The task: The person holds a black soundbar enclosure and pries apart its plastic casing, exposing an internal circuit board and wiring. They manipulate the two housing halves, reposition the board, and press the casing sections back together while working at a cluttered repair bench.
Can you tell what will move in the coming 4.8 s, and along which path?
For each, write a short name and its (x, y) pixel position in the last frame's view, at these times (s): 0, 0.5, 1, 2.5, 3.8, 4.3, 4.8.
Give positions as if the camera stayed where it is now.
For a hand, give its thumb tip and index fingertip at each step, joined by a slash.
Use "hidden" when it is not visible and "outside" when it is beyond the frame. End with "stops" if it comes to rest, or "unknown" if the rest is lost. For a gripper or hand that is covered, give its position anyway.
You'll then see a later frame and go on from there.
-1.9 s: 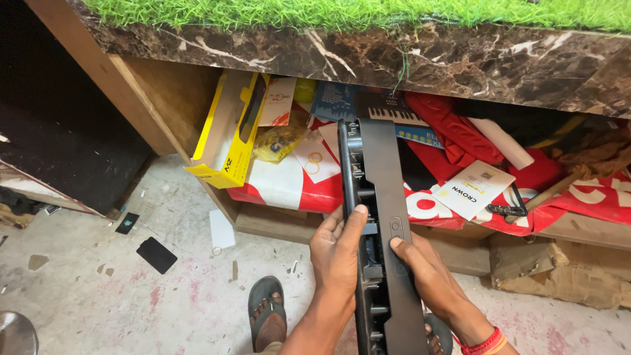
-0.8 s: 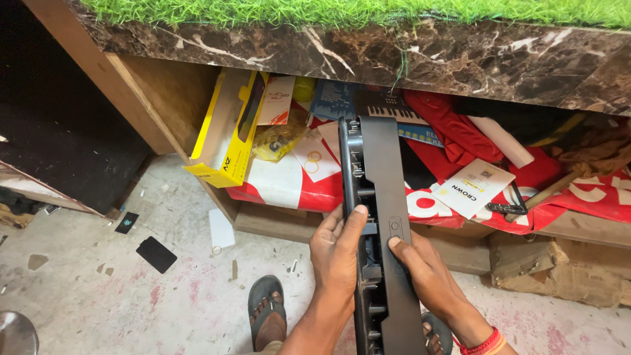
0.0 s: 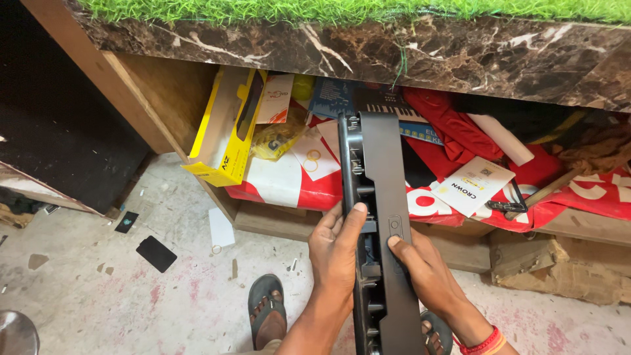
black plastic soundbar: (381, 234) (383, 233) (378, 234) (383, 242) (390, 228) (399, 226) (393, 229)
left hand: (358, 206)/(367, 198) (361, 206)/(369, 200) (360, 207)/(365, 196) (372, 216)/(370, 207) (373, 217)/(377, 193) stops
right hand: (396, 240)/(381, 232) (401, 241)/(387, 229) (390, 241)/(378, 233) (385, 250)/(384, 238) (403, 237)/(381, 231) stops

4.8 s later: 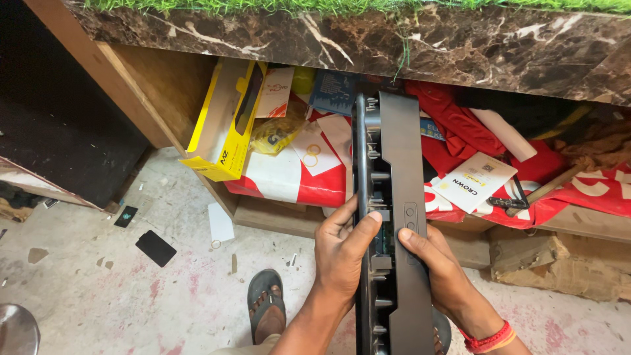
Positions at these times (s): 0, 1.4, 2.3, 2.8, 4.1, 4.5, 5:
left hand: (376, 214)/(381, 190) (373, 216)/(377, 187) (369, 217)/(378, 196) (373, 218)/(382, 197) (368, 220)/(370, 191) stops

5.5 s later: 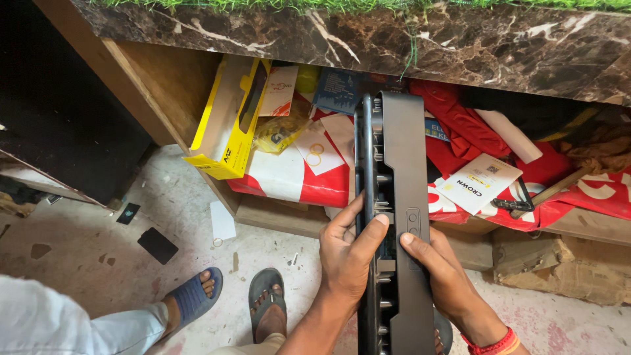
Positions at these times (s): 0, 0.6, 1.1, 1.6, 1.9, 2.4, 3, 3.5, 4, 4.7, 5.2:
left hand: (382, 219)/(380, 190) (382, 217)/(381, 190) (389, 215)/(388, 187) (388, 216)/(386, 185) (386, 214)/(384, 184) (365, 208)/(373, 183) (374, 209)/(383, 190) (375, 207)/(386, 189) (367, 207)/(380, 190) stops

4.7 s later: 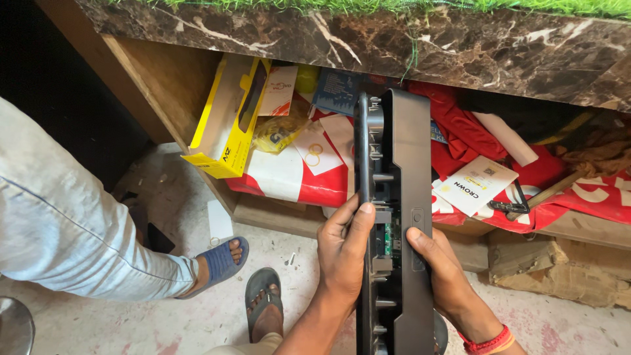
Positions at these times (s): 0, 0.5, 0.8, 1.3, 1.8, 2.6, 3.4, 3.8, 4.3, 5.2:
black plastic soundbar: (396, 227) (397, 227) (397, 227) (393, 228) (393, 229) (375, 227) (375, 229) (378, 225) stops
left hand: (368, 207)/(383, 190) (368, 205)/(382, 187) (365, 206)/(381, 187) (356, 202)/(374, 194) (358, 204)/(375, 191) (343, 204)/(359, 188) (345, 205)/(359, 187) (347, 202)/(363, 185) (354, 202)/(367, 183) (355, 197)/(369, 181)
right hand: (416, 232)/(389, 233) (417, 231)/(389, 230) (420, 232)/(390, 229) (422, 230)/(392, 227) (420, 229)/(390, 227) (405, 226)/(378, 227) (405, 229)/(376, 228) (406, 227)/(376, 227) (406, 227)/(378, 228) (396, 226)/(373, 230)

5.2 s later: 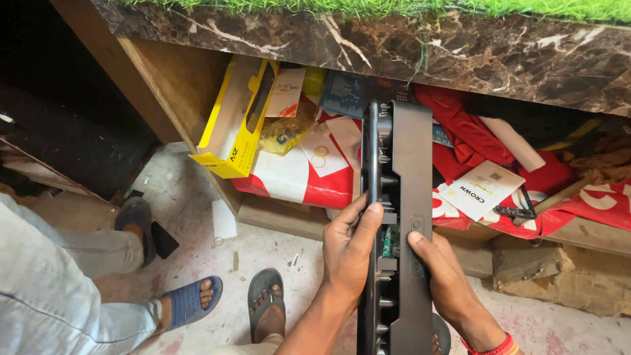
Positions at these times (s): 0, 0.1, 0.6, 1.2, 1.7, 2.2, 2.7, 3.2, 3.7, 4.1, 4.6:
black plastic soundbar: (398, 233) (398, 233) (399, 235) (397, 228) (399, 229) (399, 245) (399, 241) (403, 237) (403, 248) stops
left hand: (375, 207)/(389, 190) (376, 206)/(388, 190) (378, 209)/(388, 191) (384, 219)/(381, 189) (380, 210)/(382, 191) (373, 210)/(382, 203) (380, 212)/(390, 200) (390, 223)/(376, 183) (389, 217)/(389, 185) (391, 218)/(395, 190) (388, 219)/(395, 193)
right hand: (414, 236)/(389, 238) (414, 236)/(389, 238) (414, 238)/(392, 240) (423, 234)/(391, 231) (423, 229)/(394, 234) (417, 228)/(391, 242) (420, 228)/(395, 228) (422, 232)/(398, 220) (418, 242)/(404, 219) stops

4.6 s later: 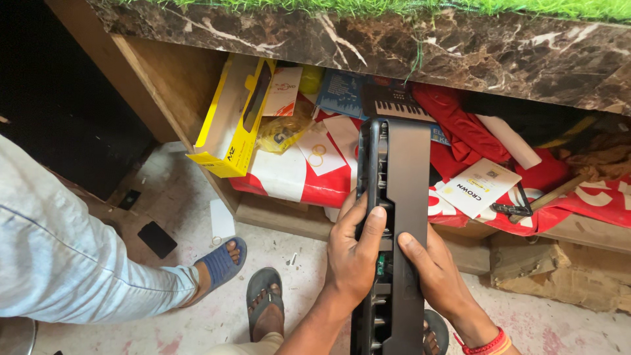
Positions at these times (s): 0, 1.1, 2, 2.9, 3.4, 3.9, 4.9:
black plastic soundbar: (392, 239) (389, 242) (394, 240) (401, 249) (398, 244) (395, 244) (385, 247)
left hand: (380, 210)/(387, 187) (375, 212)/(386, 200) (363, 203)/(382, 185) (390, 214)/(377, 194) (391, 211)/(375, 189) (395, 211)/(373, 192) (386, 213)/(357, 182)
right hand: (406, 234)/(396, 210) (401, 239)/(396, 213) (384, 252)/(390, 209) (392, 273)/(393, 226) (388, 289)/(392, 223) (386, 282)/(391, 217) (409, 225)/(382, 228)

